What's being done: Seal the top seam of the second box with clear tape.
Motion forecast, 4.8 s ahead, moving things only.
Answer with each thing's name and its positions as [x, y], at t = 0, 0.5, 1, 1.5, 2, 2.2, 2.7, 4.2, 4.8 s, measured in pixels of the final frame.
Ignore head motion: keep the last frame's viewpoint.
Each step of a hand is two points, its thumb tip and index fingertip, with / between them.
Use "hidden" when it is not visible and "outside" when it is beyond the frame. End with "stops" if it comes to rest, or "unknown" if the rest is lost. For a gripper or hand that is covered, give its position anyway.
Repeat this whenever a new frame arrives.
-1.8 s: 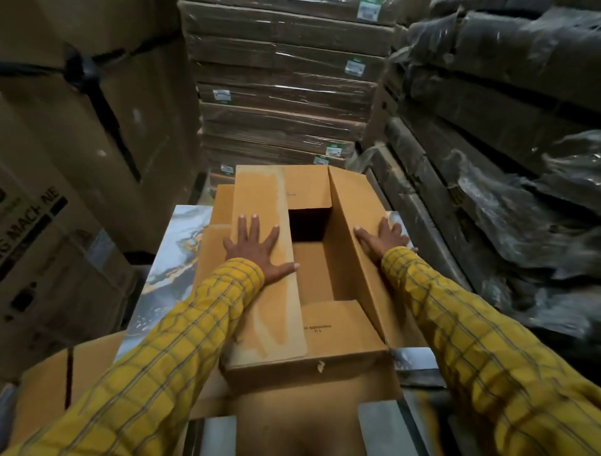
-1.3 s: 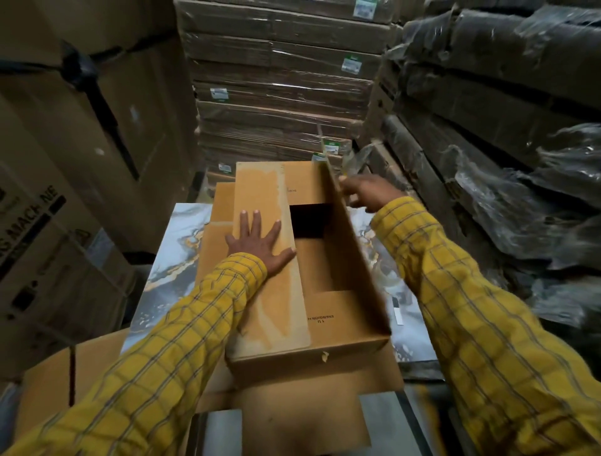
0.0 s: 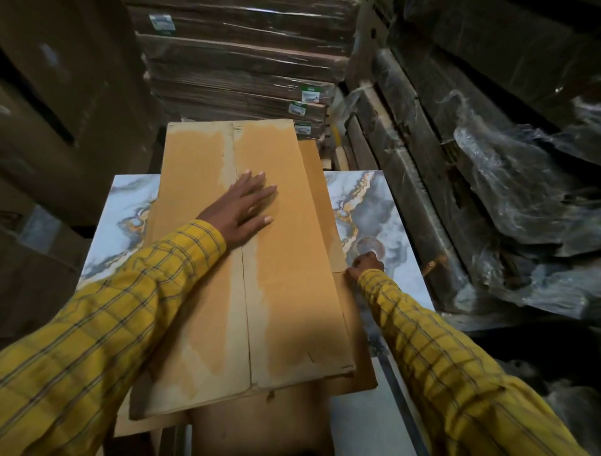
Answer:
brown cardboard box: [244, 263] [248, 258] [233, 239] [236, 230] [241, 227] [242, 228] [242, 223] [247, 235] [253, 246]
roll of clear tape: [368, 250] [327, 155] [241, 141] [239, 136] [247, 154] [247, 157] [232, 142] [229, 173] [232, 206]
left hand: [268, 217]/[271, 185] [269, 178]/[275, 167] [236, 123]/[232, 124] [234, 107]/[230, 111] [234, 106]/[229, 111] [234, 117]/[230, 120] [235, 115]/[231, 119] [234, 122]/[238, 120] [237, 129]/[241, 124]
right hand: [346, 269]/[356, 262] [331, 179]/[335, 177] [243, 160]/[247, 155] [229, 118]/[237, 139] [237, 119]/[247, 137] [233, 118]/[246, 134] [224, 123]/[234, 143] [227, 163]/[232, 175] [232, 192]/[237, 205]

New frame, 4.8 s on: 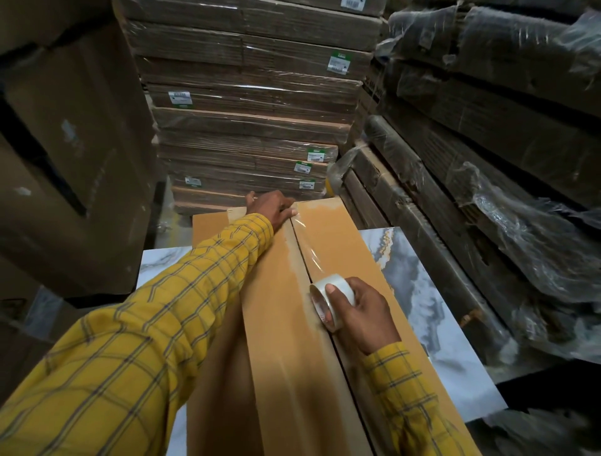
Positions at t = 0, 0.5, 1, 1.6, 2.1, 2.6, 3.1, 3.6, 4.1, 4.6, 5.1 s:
brown cardboard box: [317, 324] [320, 337] [324, 344] [325, 343] [320, 338] [324, 344] [326, 344] [332, 354] [340, 368] [349, 382] [348, 382]
roll of clear tape: [332, 302] [333, 303] [331, 310] [339, 328] [346, 342] [357, 367] [366, 394] [383, 455] outside outside outside
left hand: [295, 210]/[294, 204] [293, 255]/[314, 230] [292, 264]/[310, 244] [297, 281]/[317, 256] [307, 302]/[326, 275] [318, 328]/[337, 301] [327, 355]/[345, 324] [337, 390]/[352, 354] [353, 431]/[366, 387] outside/[378, 412] outside/[380, 416]
right hand: [331, 287]/[335, 300] [332, 285]/[333, 297] [334, 290]/[332, 300] [339, 306]/[340, 318] [347, 323]/[347, 340] [356, 339]/[355, 356] [366, 374]/[360, 391] [388, 424]/[384, 449] outside outside outside

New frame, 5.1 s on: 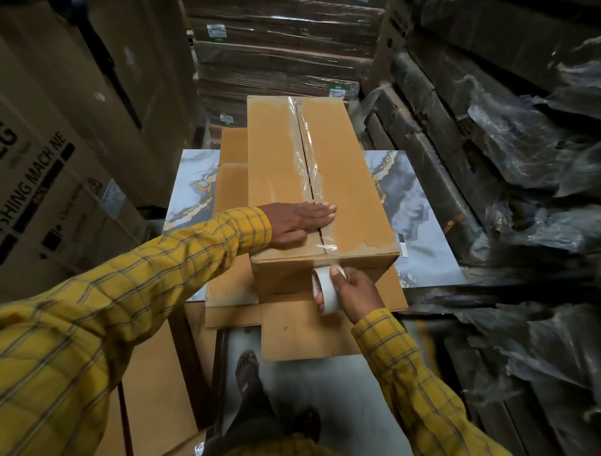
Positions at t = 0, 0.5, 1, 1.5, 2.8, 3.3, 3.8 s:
brown cardboard box: [312, 193] [310, 177] [309, 166] [308, 161] [310, 162] [314, 161] [319, 160]
roll of clear tape: [329, 289] [322, 258] [320, 240] [320, 246] stops
small cutter blade with white grip: [403, 245] [403, 245] [403, 245] [403, 245] [403, 245] [401, 234] [399, 223]
left hand: [312, 232]/[331, 214] [323, 232]/[332, 205] [318, 213]/[330, 189] [325, 216]/[327, 187] [326, 210]/[325, 190] unknown
right hand: [334, 267]/[326, 280] [329, 243]/[321, 250] [323, 222]/[319, 230] [324, 226]/[320, 236] [355, 230]/[354, 243] unknown

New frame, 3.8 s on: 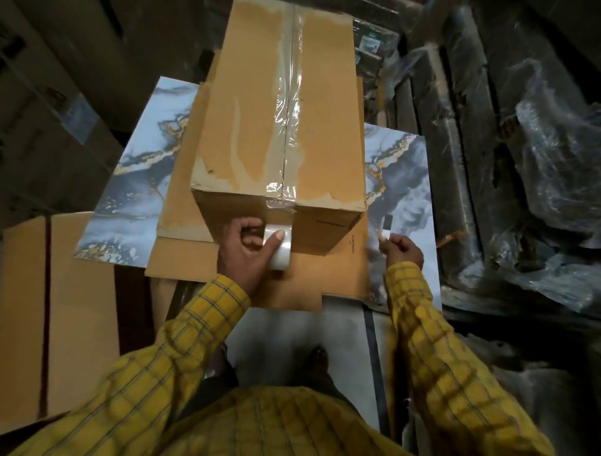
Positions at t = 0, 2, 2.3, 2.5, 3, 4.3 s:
roll of clear tape: [276, 247] [271, 175] [251, 139] [253, 146] [260, 153] [206, 149]
small cutter blade with white grip: [386, 228] hidden hidden hidden hidden [349, 241]
left hand: [285, 235]/[262, 222] [253, 134]/[260, 142] [225, 105]/[237, 107] [229, 112]/[236, 113] [237, 115]/[242, 120] [176, 106]/[173, 119]

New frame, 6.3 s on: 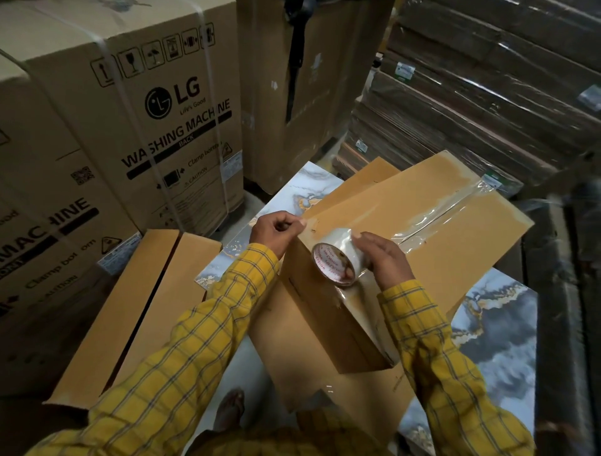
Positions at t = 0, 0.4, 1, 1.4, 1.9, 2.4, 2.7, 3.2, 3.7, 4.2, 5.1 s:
brown cardboard box: [399, 249] [399, 249] [399, 249] [405, 249] [403, 251] [398, 253] [399, 250] [415, 255] stops
roll of clear tape: [338, 258] [351, 282] [373, 307] [387, 332] [404, 364] [418, 411] [409, 398] [414, 393] [413, 393] stops
left hand: [305, 223]/[303, 226] [305, 222]/[302, 227] [308, 226]/[303, 221] [309, 233]/[299, 222] [304, 234]/[300, 223] [304, 234]/[301, 224] [304, 233]/[300, 223] [312, 229]/[285, 216] [311, 251]/[288, 229] [307, 223]/[307, 208] [376, 292]/[368, 242]
right hand: [349, 233]/[354, 258] [351, 254]/[368, 279] [373, 286]/[372, 290] [382, 305]/[382, 316] [412, 344]/[401, 363] [403, 371]/[407, 393] [396, 380]/[407, 378] [395, 385]/[419, 332] [396, 382]/[414, 328] [394, 382]/[415, 328] [395, 375]/[415, 326]

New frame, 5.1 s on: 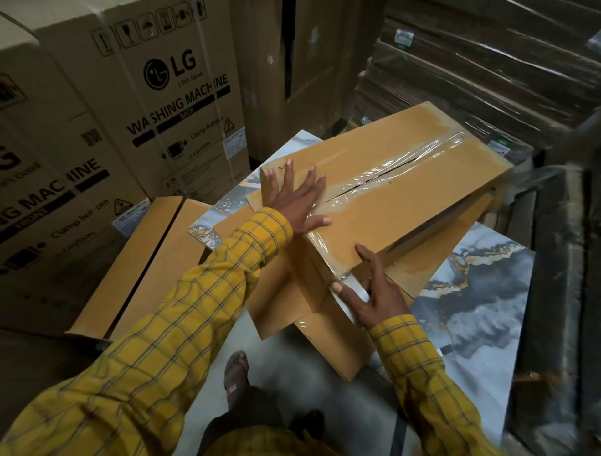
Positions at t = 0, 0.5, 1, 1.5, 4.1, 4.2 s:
brown cardboard box: [376, 193] [376, 191] [368, 182] [361, 179] [350, 180] [350, 180]
roll of clear tape: [351, 296] [354, 299] [320, 273] [316, 275] [329, 284] [328, 287]
small cutter blade with white grip: [437, 351] [437, 351] [437, 351] [437, 351] [413, 310] [395, 280]
left hand: [330, 218]/[324, 174] [341, 279]/[363, 239] [311, 243]/[334, 220] [301, 239]/[292, 204] [313, 266]/[319, 261] [315, 267]/[321, 264]
right hand: [336, 283]/[360, 243] [341, 287]/[366, 245] [316, 276]/[321, 263] [311, 265]/[317, 278] [405, 318]/[410, 321] [392, 293]/[395, 290]

